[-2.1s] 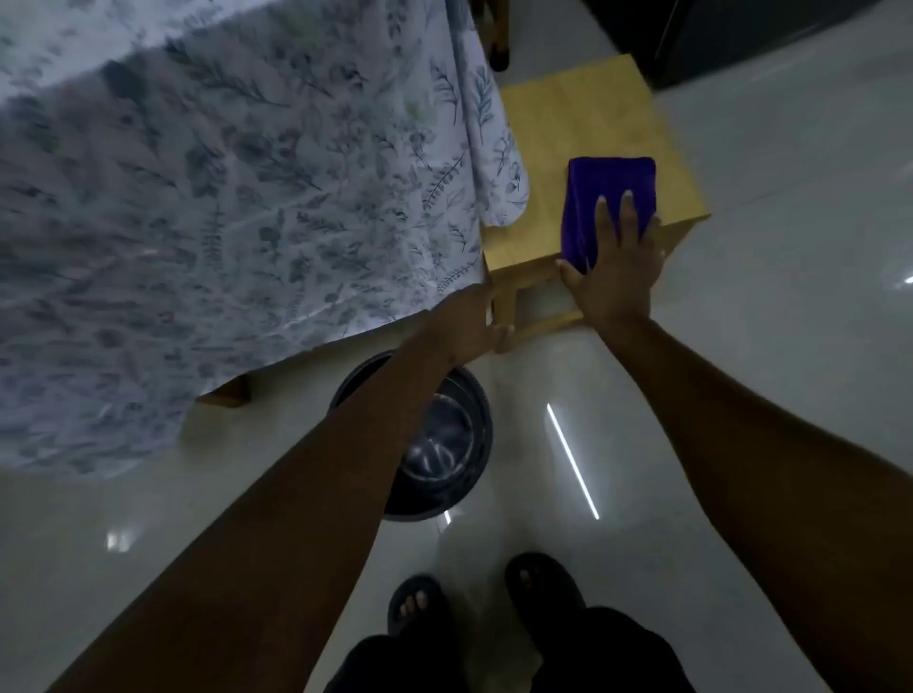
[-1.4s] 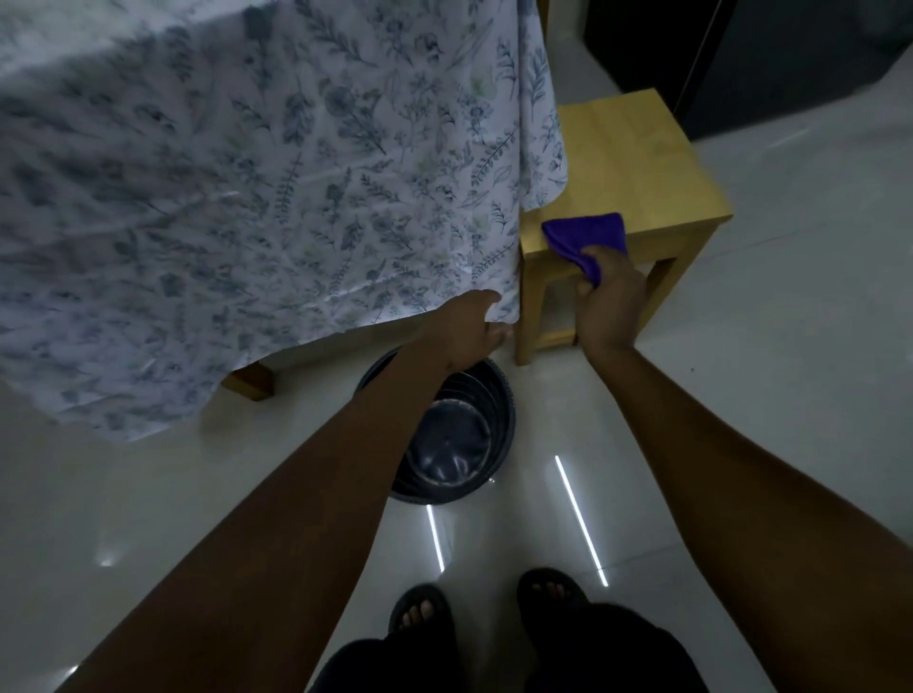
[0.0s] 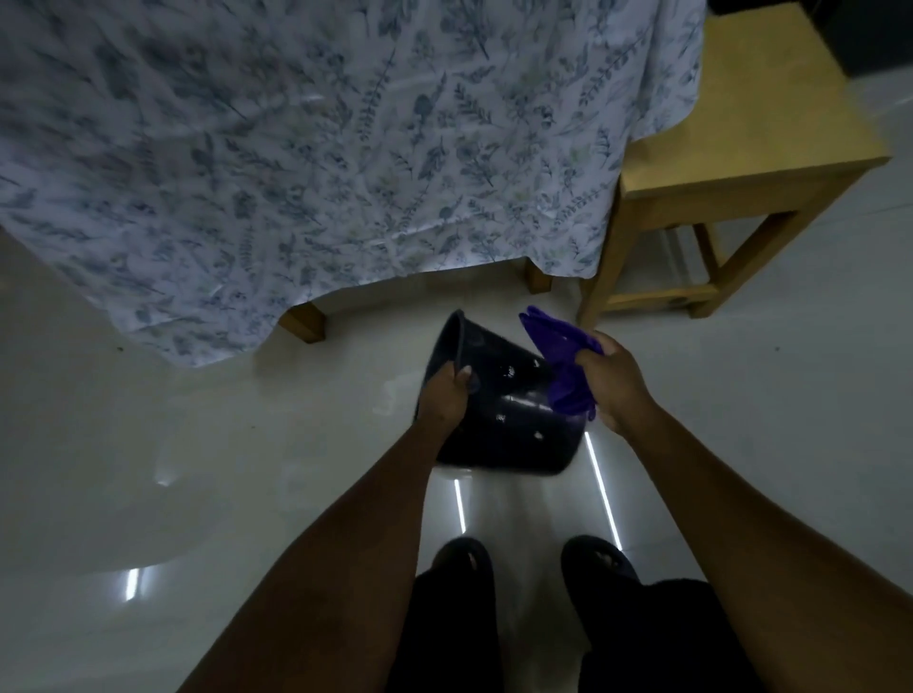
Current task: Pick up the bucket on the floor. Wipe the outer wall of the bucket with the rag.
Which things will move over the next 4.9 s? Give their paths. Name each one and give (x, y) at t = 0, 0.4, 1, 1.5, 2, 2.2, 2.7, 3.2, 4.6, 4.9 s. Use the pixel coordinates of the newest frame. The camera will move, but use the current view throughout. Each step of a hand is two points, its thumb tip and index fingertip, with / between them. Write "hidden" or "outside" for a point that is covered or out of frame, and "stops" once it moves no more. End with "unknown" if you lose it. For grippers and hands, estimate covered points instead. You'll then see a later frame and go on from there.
purple rag: (562, 360) (523, 381) (551, 412) (545, 429) (545, 424) (550, 398) (556, 399) (554, 424) (549, 415) (554, 399)
black plastic bucket: (501, 399) (519, 421) (515, 433) (516, 436) (519, 425) (518, 424) (517, 430) (515, 432) (521, 425) (515, 423)
left hand: (466, 369)/(468, 380) (471, 377)/(475, 389) (455, 409)/(460, 423) (451, 412)/(453, 428) (467, 376)/(468, 395) (471, 369)/(472, 389) (482, 356)/(476, 377) (483, 354)/(478, 374) (477, 367)/(473, 386) (485, 347)/(482, 366)
right hand: (576, 359)/(571, 333) (512, 418)/(513, 382) (537, 434)/(537, 392) (514, 439)/(517, 404) (511, 429)/(511, 394) (532, 374)/(539, 355) (537, 384)/(544, 360) (520, 426)/(523, 395) (517, 420)/(518, 387) (528, 393)/(534, 363)

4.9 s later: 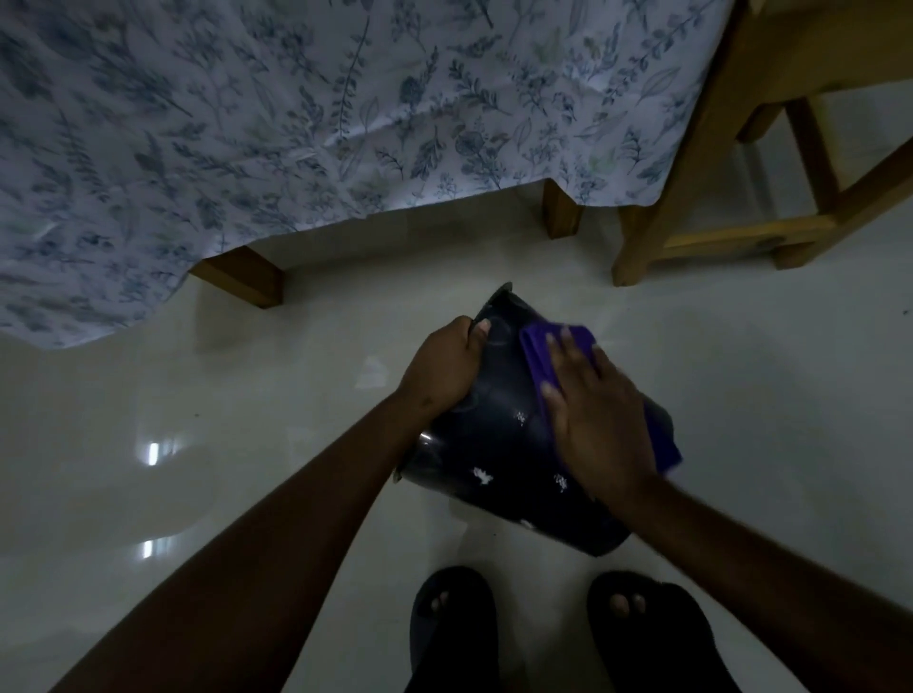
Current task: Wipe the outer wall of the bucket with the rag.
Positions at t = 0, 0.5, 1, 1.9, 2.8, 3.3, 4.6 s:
purple rag: (591, 400) (586, 446) (572, 436) (598, 380) (590, 391) (589, 385) (586, 398)
left hand: (483, 318)/(478, 346) (482, 321)/(477, 347) (481, 322)/(475, 349) (479, 325)/(476, 355) (471, 350)/(473, 373) (475, 336)/(474, 365) (485, 315)/(484, 343)
right hand: (549, 389)/(558, 341) (532, 448)/(535, 395) (517, 449)/(518, 393) (565, 377)/(573, 333) (556, 373)/(565, 327) (549, 371)/(552, 330) (537, 384)/(543, 336)

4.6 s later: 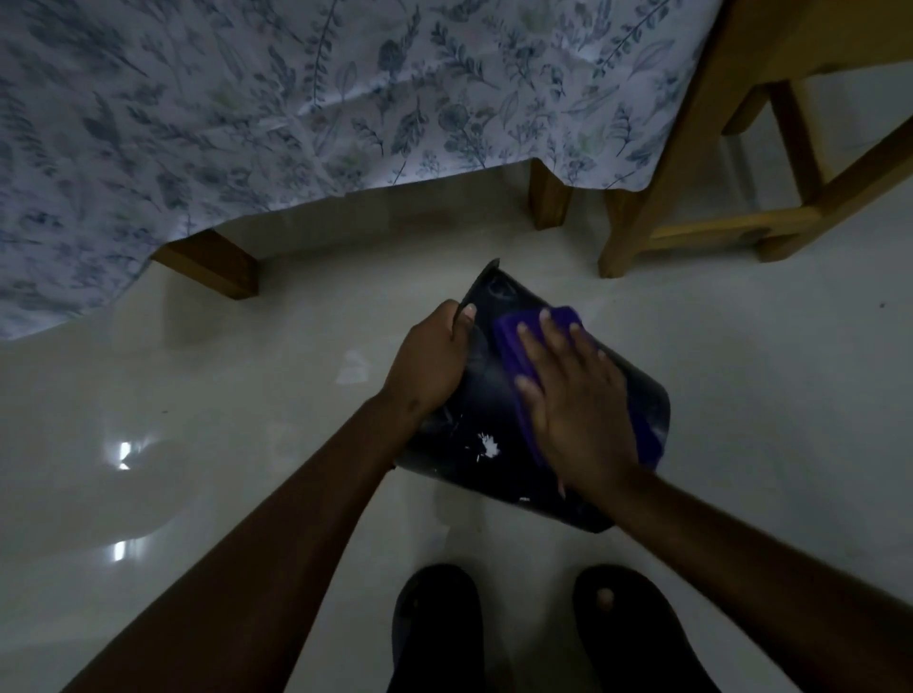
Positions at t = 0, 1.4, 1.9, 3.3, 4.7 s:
black plastic bucket: (526, 404) (526, 417) (523, 419) (520, 424) (529, 414)
left hand: (470, 303)/(468, 332) (473, 305)/(468, 337) (470, 306)/(465, 340) (468, 312)/(461, 345) (461, 325)/(460, 358)
right hand: (523, 374)/(530, 326) (534, 383)/(537, 335) (538, 353)/(545, 314) (521, 382)/(519, 339) (522, 391)/(531, 341)

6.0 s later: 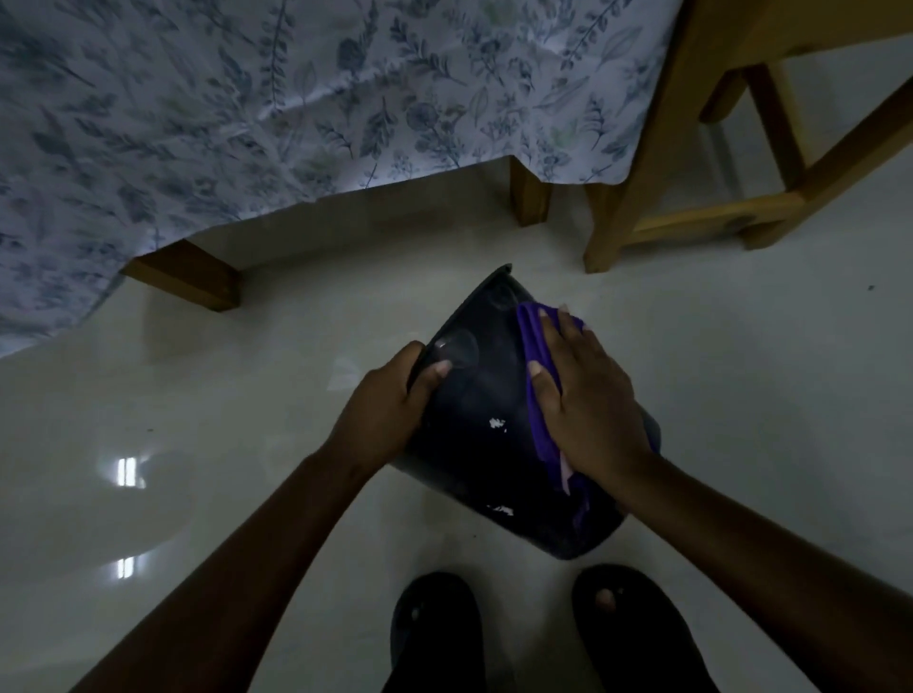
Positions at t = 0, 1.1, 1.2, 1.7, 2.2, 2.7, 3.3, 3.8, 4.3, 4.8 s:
purple rag: (568, 391) (574, 425) (564, 420) (585, 423) (575, 436) (559, 429) (567, 381) (567, 382) (560, 367) (552, 369)
black plastic bucket: (521, 417) (525, 407) (526, 401) (524, 417) (515, 431) (513, 428) (511, 424) (513, 401) (507, 402) (497, 408)
left hand: (447, 358)/(436, 371) (473, 305)/(463, 334) (480, 298)/(472, 325) (465, 301)/(456, 332) (465, 310)/(454, 340) (465, 305)/(454, 336) (462, 303)/(451, 334) (445, 339)/(449, 353) (447, 303)/(444, 337) (439, 301)/(437, 334)
right hand: (535, 363)/(548, 313) (519, 424)/(512, 371) (511, 426)/(499, 374) (531, 414)/(531, 358) (521, 426)/(525, 367) (512, 408)/(515, 351) (526, 365)/(536, 317) (516, 373)/(526, 317) (519, 334)/(520, 295) (516, 343)/(517, 305)

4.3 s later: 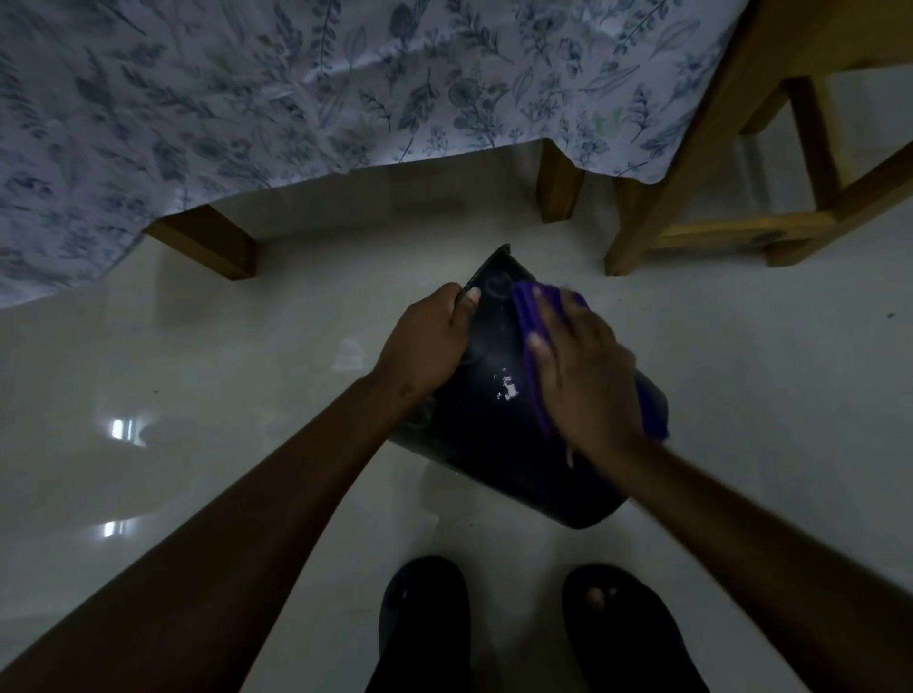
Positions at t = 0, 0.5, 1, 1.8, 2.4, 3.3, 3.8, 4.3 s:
purple rag: (578, 363) (569, 365) (576, 376) (558, 366) (557, 372) (552, 381) (564, 360) (583, 355)
black plastic bucket: (524, 393) (512, 398) (511, 396) (506, 399) (508, 407) (504, 417) (503, 404) (518, 378)
left hand: (472, 288)/(466, 323) (463, 286)/(457, 319) (459, 301)/(458, 315) (457, 297)/(451, 322) (458, 295)/(453, 325) (444, 314)/(437, 344) (443, 305)/(440, 335) (428, 328)/(430, 349)
right hand: (540, 327)/(544, 288) (537, 336)/(540, 298) (538, 358)/(541, 311) (529, 335)/(531, 298) (510, 367)/(509, 320) (507, 366)/(510, 322) (527, 328)/(536, 294) (552, 315)/(557, 277)

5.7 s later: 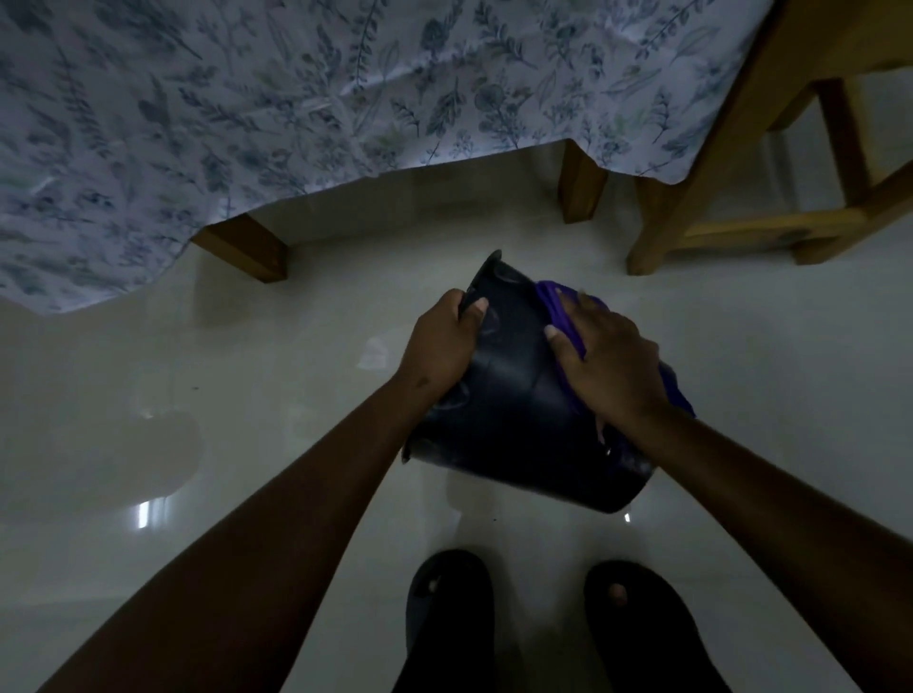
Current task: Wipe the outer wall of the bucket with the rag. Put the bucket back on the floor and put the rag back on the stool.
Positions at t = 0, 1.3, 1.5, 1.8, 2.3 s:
purple rag: (602, 357) (653, 420) (675, 396) (911, 189) outside
black plastic bucket: (531, 390) (487, 350) stops
left hand: (480, 298)/(479, 314) (555, 485)/(546, 452) (587, 432)/(571, 377) (704, 258)/(683, 193) (816, 23)/outside
right hand: (547, 328)/(567, 286) (653, 397)/(661, 319) (688, 367)/(704, 284) outside outside

